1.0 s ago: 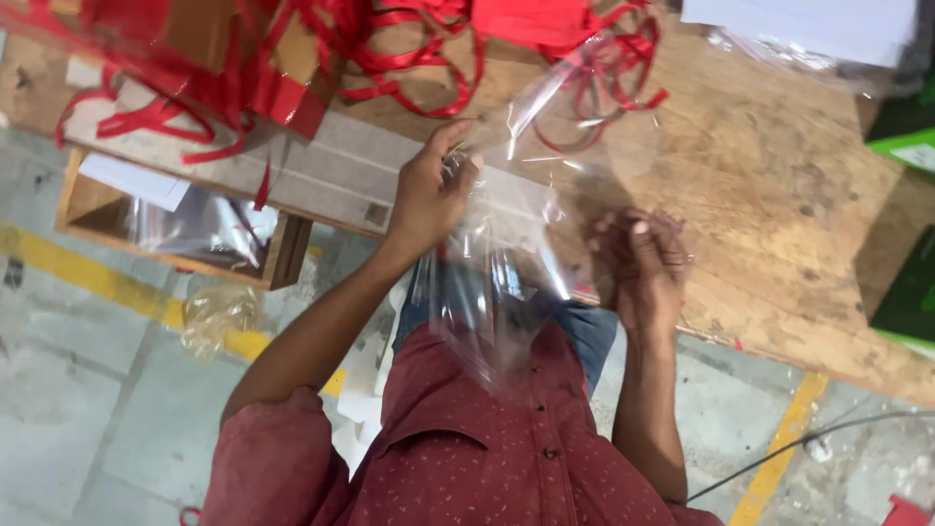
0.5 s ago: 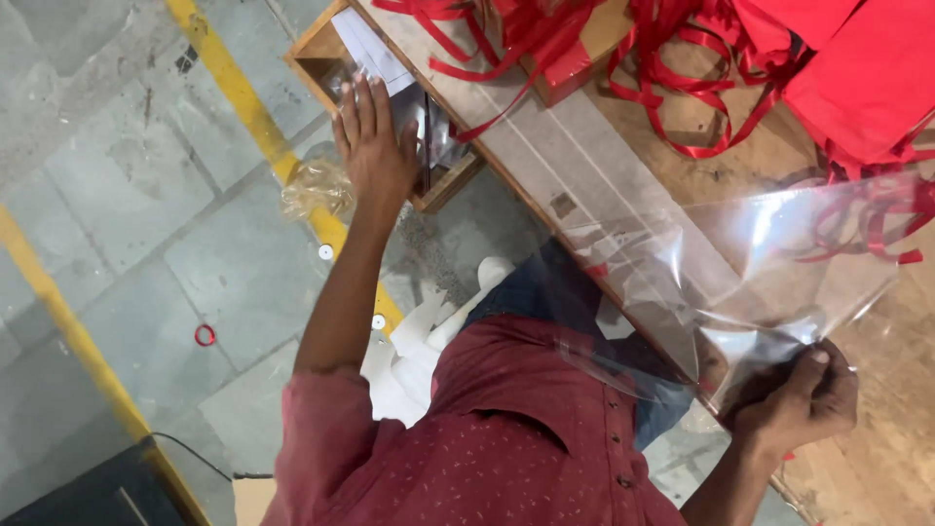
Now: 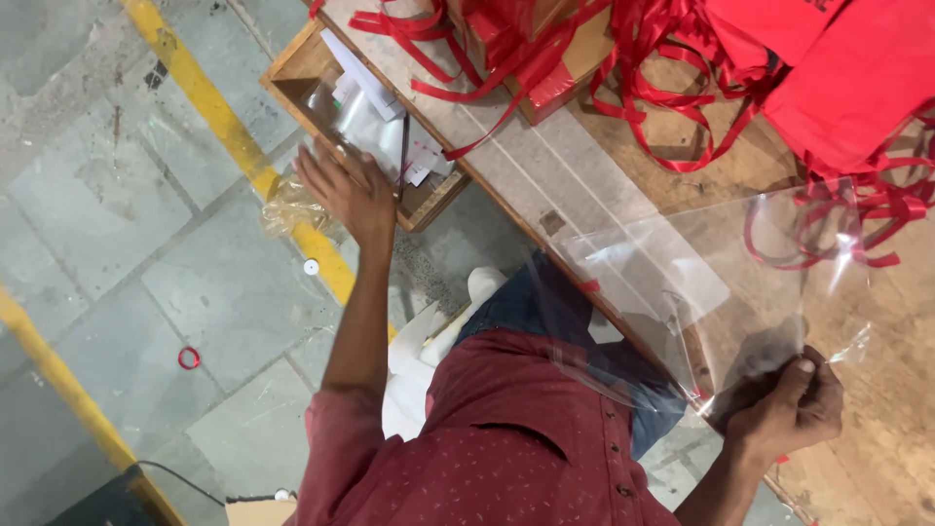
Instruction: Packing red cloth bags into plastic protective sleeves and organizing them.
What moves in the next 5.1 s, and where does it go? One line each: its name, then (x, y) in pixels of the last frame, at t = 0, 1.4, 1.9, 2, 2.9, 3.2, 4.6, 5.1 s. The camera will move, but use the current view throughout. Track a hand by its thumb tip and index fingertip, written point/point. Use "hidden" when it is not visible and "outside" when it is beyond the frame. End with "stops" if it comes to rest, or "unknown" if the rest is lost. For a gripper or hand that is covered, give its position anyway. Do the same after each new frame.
clear plastic sleeve: (701, 300) (785, 364) (795, 322) (791, 304) (807, 311) (807, 311) (807, 311) (828, 366)
stack of red cloth bags: (855, 80) (855, 80) (855, 80) (855, 80) (855, 80) (835, 127) outside outside
left hand: (366, 155)/(327, 136) (690, 418)/(741, 395) (705, 430)/(744, 397) (706, 436)/(736, 395) (765, 389)/(803, 352) (767, 385)/(804, 350) (762, 385)/(799, 353) (747, 391)/(783, 360)

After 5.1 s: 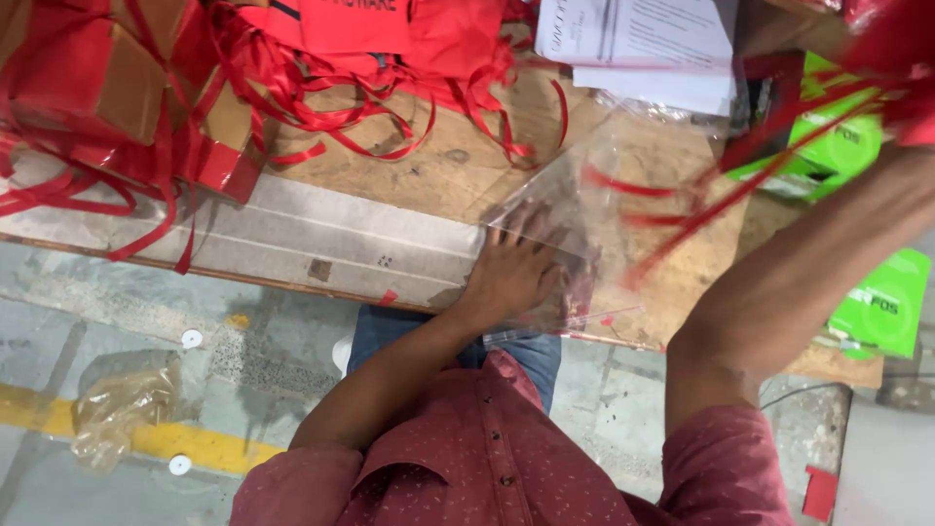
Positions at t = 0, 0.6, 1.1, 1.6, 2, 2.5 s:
clear plastic sleeve: (570, 219) (567, 251) (592, 245) stops
stack of red cloth bags: (695, 233) (831, 449) (568, 311) (625, 246) (634, 248) (642, 221)
left hand: (560, 271)/(563, 229) (544, 188)/(528, 153) (590, 294)/(564, 242) (588, 361)/(596, 351) (592, 369)/(585, 355) (588, 350)/(587, 344)

